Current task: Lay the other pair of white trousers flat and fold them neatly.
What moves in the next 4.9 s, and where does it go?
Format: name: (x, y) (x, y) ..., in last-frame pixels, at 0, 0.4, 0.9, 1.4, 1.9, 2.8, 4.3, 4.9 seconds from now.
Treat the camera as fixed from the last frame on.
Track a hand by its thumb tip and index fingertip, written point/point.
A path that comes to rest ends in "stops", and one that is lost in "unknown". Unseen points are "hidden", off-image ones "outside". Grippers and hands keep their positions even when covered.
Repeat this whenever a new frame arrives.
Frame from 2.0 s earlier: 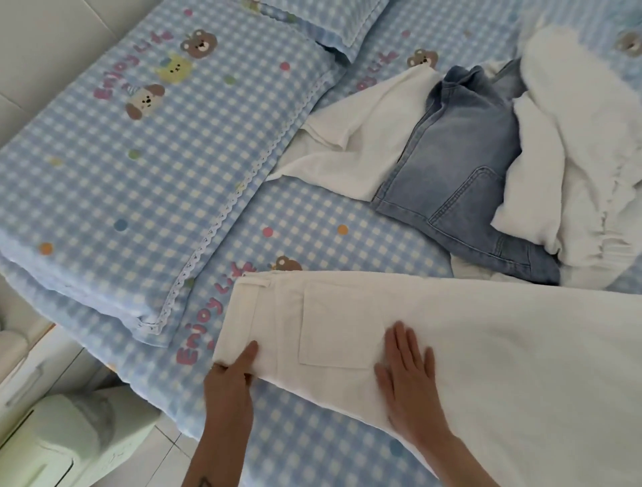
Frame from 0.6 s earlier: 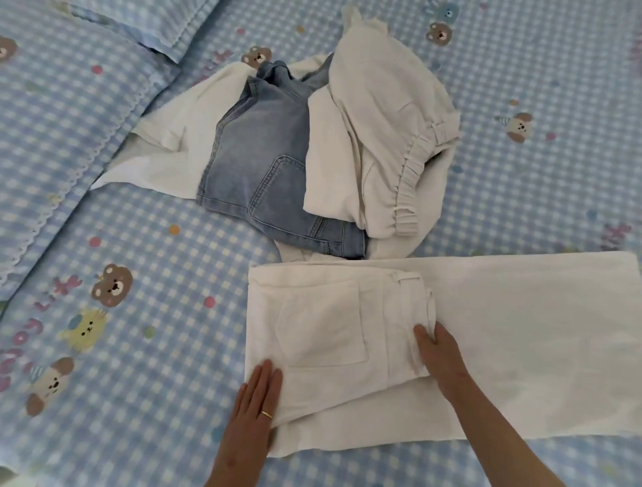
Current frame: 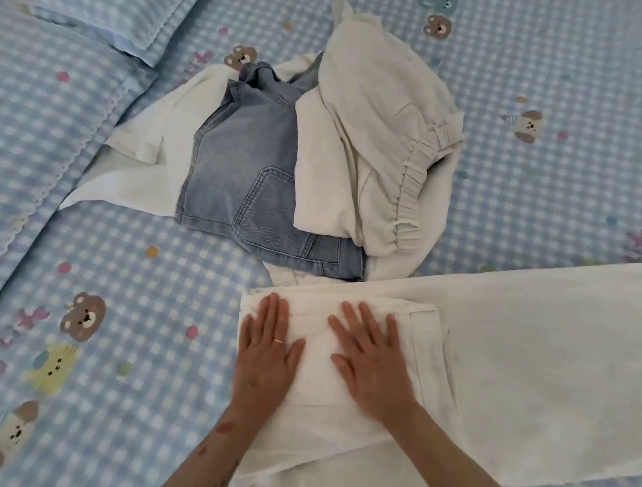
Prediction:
white trousers: (451, 382) (450, 369) (450, 369) (521, 370) (457, 349) (351, 385) outside outside
left hand: (300, 338)/(282, 304) (315, 347)/(285, 323) (521, 325)/(513, 289) (633, 288)/(639, 267) (570, 245)/(589, 259) (237, 322)/(258, 302) outside outside
right hand: (336, 352)/(337, 316) (470, 348)/(480, 320) outside outside outside (216, 483)/(246, 439) outside outside

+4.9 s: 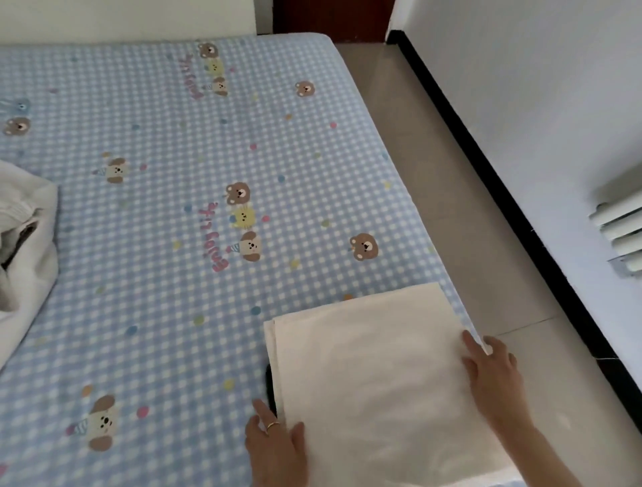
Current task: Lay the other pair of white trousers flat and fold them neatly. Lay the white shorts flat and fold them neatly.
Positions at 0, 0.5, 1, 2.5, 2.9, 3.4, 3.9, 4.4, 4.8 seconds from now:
white trousers: (381, 397) (340, 352) stops
white shorts: (14, 221) (14, 221) (14, 221) (53, 314) (72, 356) (167, 404) (198, 453) (229, 431) (227, 436)
left hand: (299, 407)/(267, 383) (339, 399)/(316, 365) outside outside outside outside outside outside outside/(8, 381)
right hand: (469, 358)/(468, 334) (408, 353)/(418, 324) (166, 399)/(177, 366) outside (4, 388)/outside outside/(140, 452) outside/(145, 486) (88, 358)/(101, 337) (79, 331)/(81, 340)

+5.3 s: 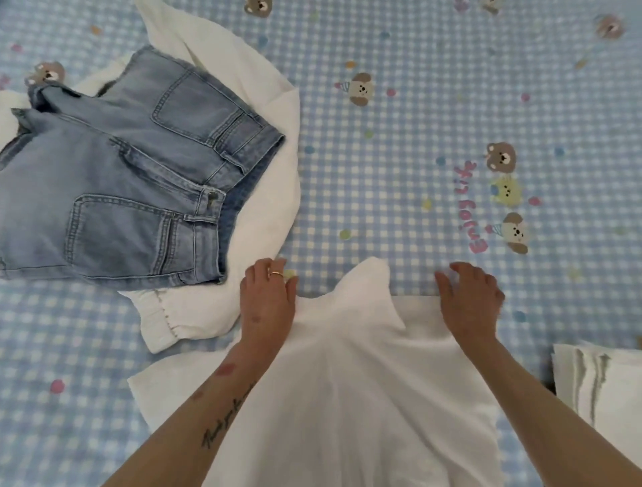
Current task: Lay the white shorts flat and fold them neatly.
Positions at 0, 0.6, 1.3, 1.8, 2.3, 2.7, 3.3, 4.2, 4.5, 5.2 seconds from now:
white shorts: (346, 392) (347, 400) outside hidden outside (206, 467) (241, 456) (258, 481) outside (251, 461)
left hand: (291, 276)/(281, 264) outside unknown
right hand: (438, 276)/(451, 272) outside outside unknown

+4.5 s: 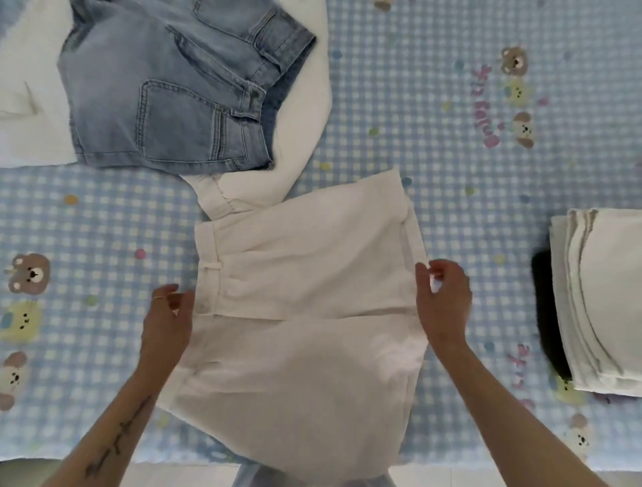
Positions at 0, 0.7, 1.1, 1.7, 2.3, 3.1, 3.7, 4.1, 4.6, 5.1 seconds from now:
white shorts: (306, 321) (308, 305) (309, 302) (317, 312) (320, 313) (325, 291) (325, 250) (317, 252) (316, 251) (557, 172)
left hand: (191, 294)/(179, 287) (201, 228)/(205, 236) (198, 225)/(201, 235) (307, 311)/(299, 284) (165, 399)/(205, 371) (197, 293)/(205, 290) (233, 206)/(225, 187) (278, 237)/(273, 217) (240, 261)/(215, 231) (455, 164)/(439, 126)
right hand: (421, 265)/(429, 265) (401, 269)/(404, 274) (404, 288)/(404, 291) (321, 313)/(322, 287) (363, 452)/(336, 443) (432, 316)/(426, 329) (394, 180)/(410, 167) (381, 227)/(390, 206) (398, 256)/(401, 228) outside

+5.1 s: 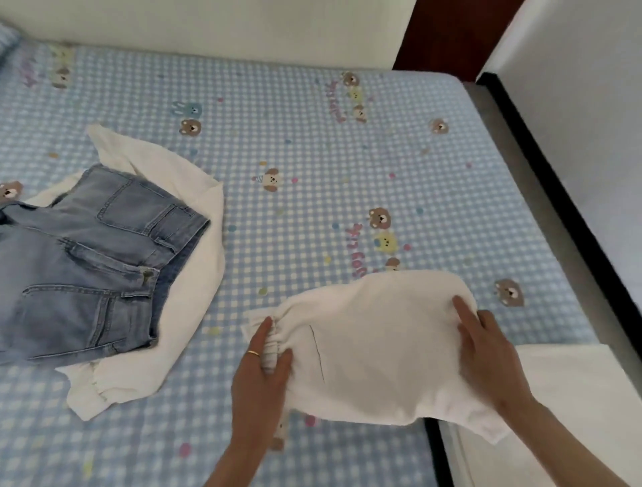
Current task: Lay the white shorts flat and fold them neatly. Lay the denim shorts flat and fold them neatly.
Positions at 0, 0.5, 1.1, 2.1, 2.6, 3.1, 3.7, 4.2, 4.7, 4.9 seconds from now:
white shorts: (376, 346) (487, 276) (475, 284) (436, 285) (418, 286) stops
blue denim shorts: (85, 261) (85, 261) (85, 261) (73, 267) (36, 298) (175, 461) (219, 486) (218, 460) (213, 459) (210, 456)
left hand: (288, 349)/(270, 317) (415, 270)/(398, 252) (403, 321)/(394, 293) (113, 406)/(114, 355) (10, 402)/(62, 392) outside outside (161, 439)/(155, 417) (135, 442)/(134, 441) (137, 419)/(128, 436)
right hand: (464, 332)/(458, 299) (554, 267)/(549, 246) (495, 293)/(507, 278) (116, 337)/(142, 313) (106, 296)/(112, 307) outside/(279, 483) (252, 441)/(261, 421) (202, 354)/(188, 346) (204, 339)/(212, 333) (210, 349)/(217, 338)

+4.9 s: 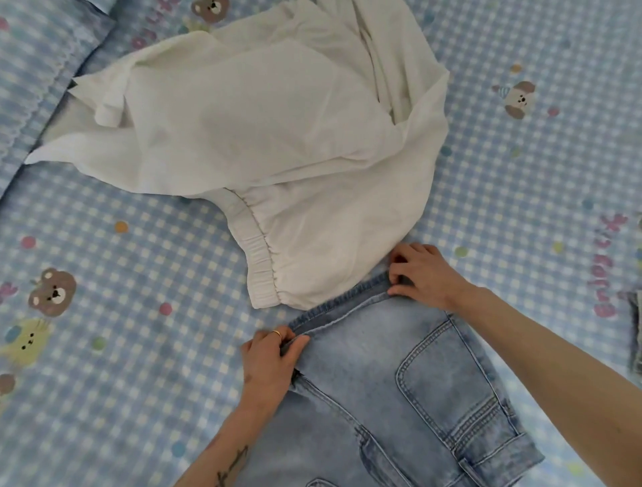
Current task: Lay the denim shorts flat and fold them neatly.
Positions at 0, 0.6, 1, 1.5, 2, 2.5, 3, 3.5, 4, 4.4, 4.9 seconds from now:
blue denim shorts: (371, 412) (374, 398) (359, 387) (372, 409) (342, 430) (351, 427) (351, 427) (348, 457) (389, 403) (387, 380) (389, 382)
left hand: (305, 333)/(298, 348) (302, 325)/(296, 341) (340, 367)/(325, 331) (228, 480)/(221, 445) outside outside/(238, 480) outside outside (363, 310)/(366, 311) (402, 274)/(399, 273) (403, 300)/(400, 257)
right hand: (386, 293)/(395, 284) (409, 270)/(417, 265) (372, 298)/(385, 265) (270, 402)/(252, 380) (272, 369)/(269, 356) (246, 417)/(246, 373) outside outside outside (518, 459)/(528, 462) (481, 468)/(533, 482)

